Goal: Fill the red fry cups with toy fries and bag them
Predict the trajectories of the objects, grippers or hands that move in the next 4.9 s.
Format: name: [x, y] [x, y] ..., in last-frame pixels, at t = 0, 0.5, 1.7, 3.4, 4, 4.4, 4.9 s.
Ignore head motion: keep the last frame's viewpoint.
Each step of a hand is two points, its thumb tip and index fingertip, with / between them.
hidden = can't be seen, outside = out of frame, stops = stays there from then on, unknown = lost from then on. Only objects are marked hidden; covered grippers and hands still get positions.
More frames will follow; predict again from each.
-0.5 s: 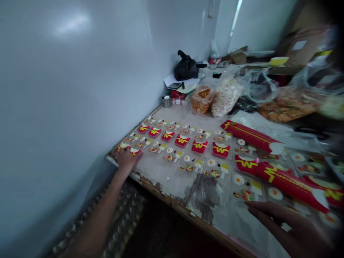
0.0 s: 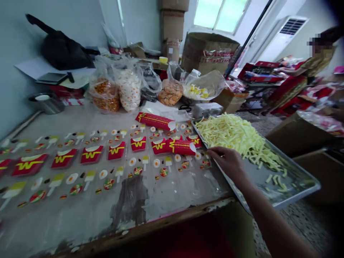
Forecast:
red fry cup: [190, 148] [192, 147] [240, 162] [266, 171] [254, 167] [252, 166] [265, 165]
right hand: [209, 152]/[206, 152] [190, 146]/[191, 151] unknown

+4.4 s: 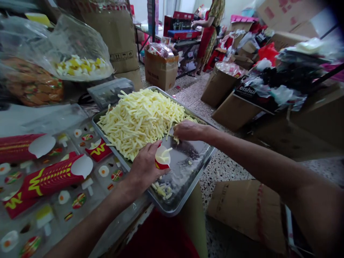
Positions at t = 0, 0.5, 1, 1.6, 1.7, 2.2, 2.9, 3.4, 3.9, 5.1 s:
red fry cup: [162, 158] [165, 156] [170, 162] [158, 162] [158, 158] [148, 164] [156, 163] [167, 159] [155, 165] hidden
left hand: [167, 167]/[163, 143] [175, 164]/[164, 139] [172, 167]/[167, 147] [164, 169]/[158, 147] [165, 166]/[157, 145] [160, 172]/[151, 148] [164, 173]/[157, 148] [172, 169]/[165, 148] [156, 168]/[154, 154] unknown
right hand: [181, 135]/[179, 138] [177, 147]/[180, 150] [171, 159]/[173, 163] [167, 159]/[169, 160] [183, 141]/[183, 139] [192, 144]/[190, 139] [189, 152]/[186, 151] [181, 142]/[184, 143] [158, 169]/[154, 174] unknown

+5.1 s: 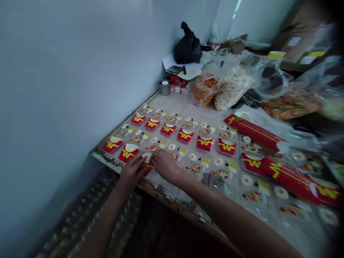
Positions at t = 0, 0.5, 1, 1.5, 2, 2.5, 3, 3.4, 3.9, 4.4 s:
red fry cup: hidden hidden [307, 181] outside outside outside outside outside outside outside
right hand: [152, 159]/[150, 162] [269, 167]/[262, 167] [313, 183]/[305, 186] outside outside outside outside outside outside outside

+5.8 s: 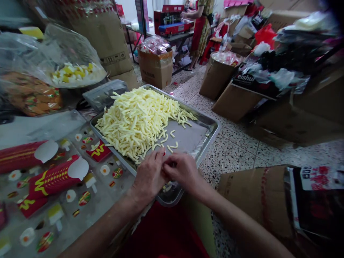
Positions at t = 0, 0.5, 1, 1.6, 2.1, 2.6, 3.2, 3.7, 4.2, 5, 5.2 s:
red fry cup: [163, 163] [141, 166] [138, 164] [141, 159] [159, 158] [174, 162] [125, 168] [118, 165] [122, 163] stops
left hand: [165, 170]/[165, 149] [153, 173]/[142, 145] [151, 171]/[141, 144] [149, 169]/[141, 141] [161, 168]/[156, 146] [176, 164]/[174, 146] [138, 175]/[127, 150] [132, 172]/[120, 147] [135, 169]/[124, 144] [138, 170]/[128, 144] [136, 171]/[127, 145]
right hand: [168, 164]/[166, 168] [174, 132]/[174, 133] [172, 139]/[170, 139] [165, 146]/[175, 148] [171, 148]/[173, 146] [175, 156]/[172, 159] [154, 152]/[149, 153] [186, 136]/[184, 134] [168, 143]/[170, 143] [175, 140]/[171, 137] [174, 141]/[169, 139]

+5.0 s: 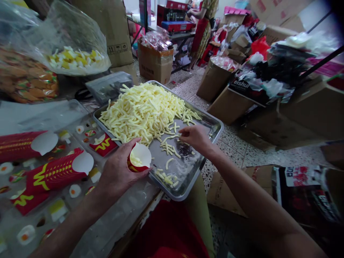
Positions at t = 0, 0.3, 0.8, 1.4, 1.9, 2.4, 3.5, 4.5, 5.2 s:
red fry cup: [139, 158] [137, 159] [146, 156] [159, 150] [150, 157] outside hidden hidden hidden
red fry cup: hidden hidden hidden hidden hidden hidden [67, 178] [116, 162] [163, 153]
left hand: [150, 165]/[141, 139] [149, 166]/[139, 140] [155, 165]/[147, 139] [167, 159]/[159, 135] [154, 158]/[147, 139] outside unknown
right hand: [182, 138]/[178, 134] [181, 139]/[176, 136] [183, 129]/[183, 130] [175, 122]/[180, 123] [152, 153]/[149, 159] outside [61, 176]/[79, 175] [164, 149]/[164, 146] [172, 137]/[173, 138]

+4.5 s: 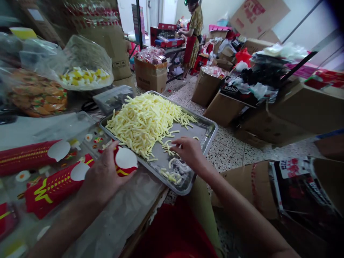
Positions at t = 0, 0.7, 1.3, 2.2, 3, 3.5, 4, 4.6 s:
red fry cup: [125, 162] [165, 154] [175, 149] [164, 151] [173, 148] [173, 147] [170, 148] [177, 149]
left hand: [134, 166]/[121, 143] [168, 162]/[161, 144] [176, 154]/[179, 138] [173, 158]/[166, 137] [176, 158]/[172, 139] [177, 155]/[171, 138] [174, 156]/[168, 137] [178, 154]/[176, 142]
right hand: [166, 149]/[166, 146] [172, 138]/[173, 139] [179, 152]/[178, 154] [197, 123]/[197, 124] [187, 130]/[188, 130] [189, 132]/[188, 129] [187, 133]/[189, 131] [181, 147]/[181, 150]

